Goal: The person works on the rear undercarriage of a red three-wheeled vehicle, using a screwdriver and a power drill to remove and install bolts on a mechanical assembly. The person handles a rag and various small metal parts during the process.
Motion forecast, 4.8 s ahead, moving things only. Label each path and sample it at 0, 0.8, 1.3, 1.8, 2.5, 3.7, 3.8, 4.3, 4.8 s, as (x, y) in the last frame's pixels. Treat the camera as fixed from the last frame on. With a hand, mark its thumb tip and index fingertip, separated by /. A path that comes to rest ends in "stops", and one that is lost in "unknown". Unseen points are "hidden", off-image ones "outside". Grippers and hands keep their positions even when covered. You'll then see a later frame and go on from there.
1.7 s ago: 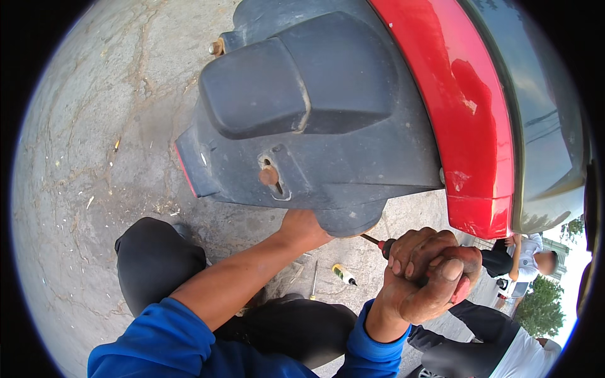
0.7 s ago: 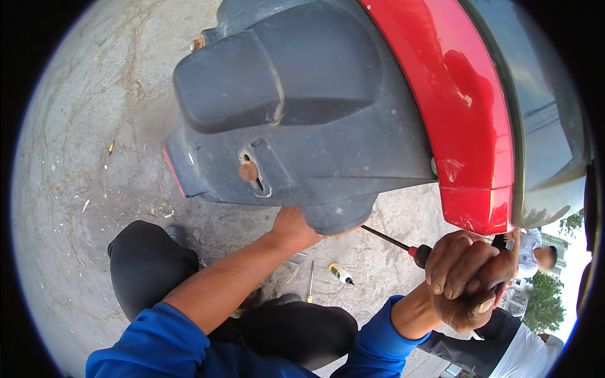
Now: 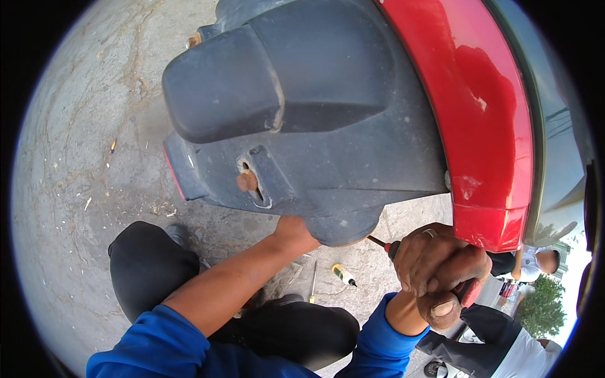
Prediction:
red and black screwdriver: (395, 250) (392, 251) (392, 248) (388, 249) (309, 281) (313, 294) stops
grey metal brake caliper: hidden hidden hidden hidden (329, 207) (290, 172) (292, 172) (312, 163) (317, 150)
left hand: (332, 226)/(332, 205) (328, 216)/(329, 196) (339, 221)/(337, 197) (341, 223)/(337, 198) (330, 229)/(317, 190) (269, 165)/(264, 158) (273, 169)/(265, 156) (309, 220)/(302, 162) (313, 193)/(316, 138)
right hand: (431, 320)/(434, 289) (453, 292)/(437, 273) (459, 275)/(445, 258) (438, 289)/(437, 267) (302, 264)/(302, 274) (281, 183)/(304, 169) (280, 183)/(304, 168) (277, 172)/(302, 158) (276, 159)/(322, 154)

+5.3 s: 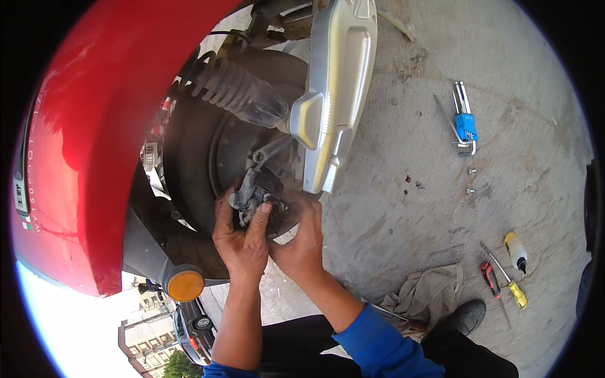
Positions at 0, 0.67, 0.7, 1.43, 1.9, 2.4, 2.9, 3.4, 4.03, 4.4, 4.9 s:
grey metal brake caliper: (257, 200) (257, 196) (256, 194) (262, 186) (260, 183) (251, 189) (248, 186) (242, 184) (261, 189) (256, 185) (250, 195)
short silver bolt: (470, 191) (470, 191) (470, 191) (470, 191) (473, 184) (282, 200) (269, 171) (274, 165) (285, 182) (291, 191) (299, 204)
left hand: (264, 203)/(243, 183) (250, 190)/(238, 172) (249, 190)/(238, 172) (266, 183)/(246, 169) (271, 182)/(248, 164) (262, 188)/(240, 168) (261, 192)/(239, 171) (255, 188)/(231, 169) (272, 199)/(250, 178) (266, 193)/(244, 173) (250, 197)/(227, 178)
right hand: (268, 228)/(289, 192) (264, 225)/(285, 197) (263, 225)/(284, 197) (299, 231)/(306, 203) (463, 183)/(476, 180) (294, 198)/(290, 181) (282, 175)/(282, 163) (276, 170)/(278, 158) (278, 172)/(275, 161) (274, 166)/(274, 158) (302, 216)/(309, 206)

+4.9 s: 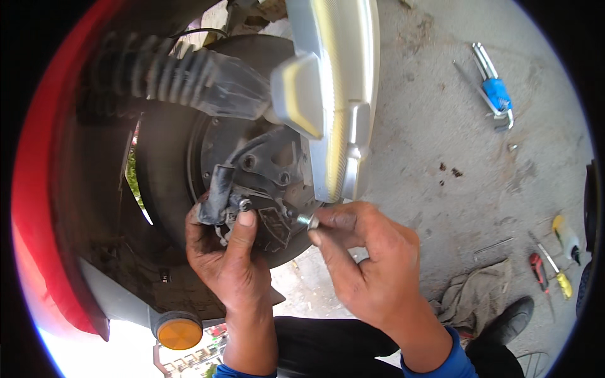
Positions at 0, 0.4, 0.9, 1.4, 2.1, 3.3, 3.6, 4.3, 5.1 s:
grey metal brake caliper: (248, 214) (244, 215) (244, 213) (239, 211) (239, 212) (251, 216) (251, 217) (292, 191) (289, 173)
short silver bolt: (307, 221) (289, 228) (278, 231) (263, 240) (282, 246) (340, 238) (357, 231) hidden hidden
left hand: (246, 216)/(216, 195) (242, 216)/(214, 195) (213, 192)/(229, 180) (199, 187)/(215, 172) (194, 188)/(210, 172) (208, 195)/(221, 185) (233, 199)/(237, 193) (282, 180)/(258, 161) (291, 173)/(274, 141)
right hand: (318, 234)/(326, 220) (290, 240)/(295, 226) (281, 245)/(283, 231) (268, 254)/(275, 234) (282, 258)/(280, 243) (341, 243)/(340, 239) (346, 247)/(347, 237) (301, 119)/(298, 141) (321, 152)/(303, 116)

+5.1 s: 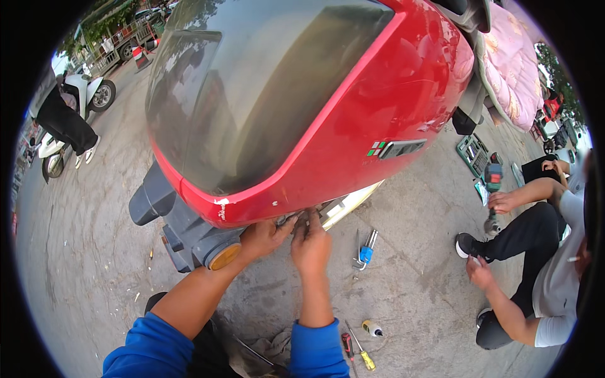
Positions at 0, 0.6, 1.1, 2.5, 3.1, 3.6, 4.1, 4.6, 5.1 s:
grey metal brake caliper: (291, 220) (281, 219) (264, 220) (272, 213) (273, 211) (272, 211) (274, 210) (273, 212) (263, 210)
left hand: (295, 222)/(297, 204) (290, 220)/(289, 204) (271, 204)/(268, 198) (277, 210)/(275, 202) (277, 208)/(276, 201) (278, 208)/(276, 199) (278, 208)/(276, 201) (278, 207)/(276, 200) (269, 204)/(270, 197)
right hand: (303, 223)/(310, 205) (300, 208)/(306, 199) (278, 257)/(281, 250) (287, 212)/(291, 207) (289, 212)/(291, 209) (286, 209)/(287, 210) (289, 210)/(289, 211) (285, 209)/(287, 212) (275, 207)/(275, 209)

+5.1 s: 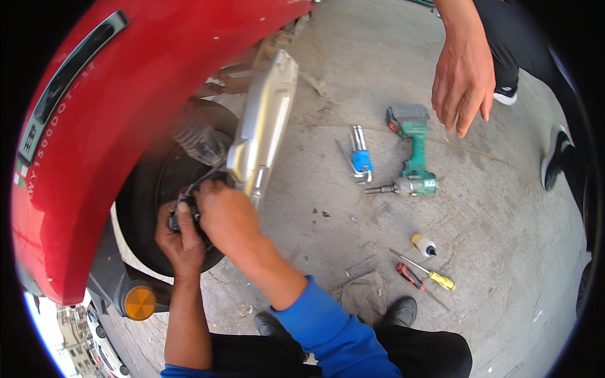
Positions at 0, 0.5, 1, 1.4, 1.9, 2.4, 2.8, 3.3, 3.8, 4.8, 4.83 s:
grey metal brake caliper: (185, 213) (186, 210) (195, 220) (190, 221) (189, 223) (185, 223) (188, 222) (179, 225) (176, 230) (183, 225) (184, 224)
short silver bolt: (354, 218) (354, 218) (356, 218) (255, 233) (243, 228) (248, 227) (234, 241) (213, 259) (212, 261) (224, 247) (226, 245)
left hand: (182, 204)/(185, 195) (179, 199)/(184, 195) (191, 227)/(156, 208) (205, 226)/(165, 205) (185, 218)/(166, 205) (181, 217)/(163, 206) (177, 218)/(158, 202) (171, 222)/(149, 207) (163, 228)/(139, 216) (171, 226)/(152, 214) (172, 227)/(152, 214)
right hand: (202, 197)/(208, 196) (208, 193)/(218, 196) (356, 219)/(358, 214) (246, 245)/(250, 240) (230, 241)/(235, 233) (232, 243)/(238, 236) (219, 254)/(221, 247) (208, 274)/(206, 265) (211, 276)/(209, 267) (220, 263)/(218, 255) (221, 261)/(221, 251)

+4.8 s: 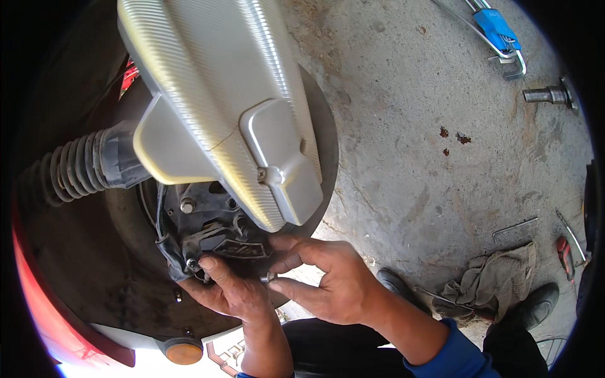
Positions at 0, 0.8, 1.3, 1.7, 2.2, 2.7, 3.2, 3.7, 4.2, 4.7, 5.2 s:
grey metal brake caliper: (212, 248) (234, 206) (235, 199) (235, 199) (232, 203) (233, 204) (231, 205) (228, 205) stops
left hand: (196, 259)/(177, 243) (252, 222)/(214, 206) (252, 216)/(217, 200) (254, 216)/(219, 200) (249, 218)/(216, 201) (251, 217)/(214, 202) (248, 219)/(213, 201) stops
right hand: (278, 285)/(279, 265) (273, 204)/(254, 206) (274, 202)/(271, 204) (271, 203)/(265, 202) (264, 208)/(265, 199) (266, 200)/(274, 188) (266, 202)/(271, 193) (265, 199)/(270, 189) (264, 195)/(270, 184) (264, 198)/(267, 188) (261, 198)/(264, 186)

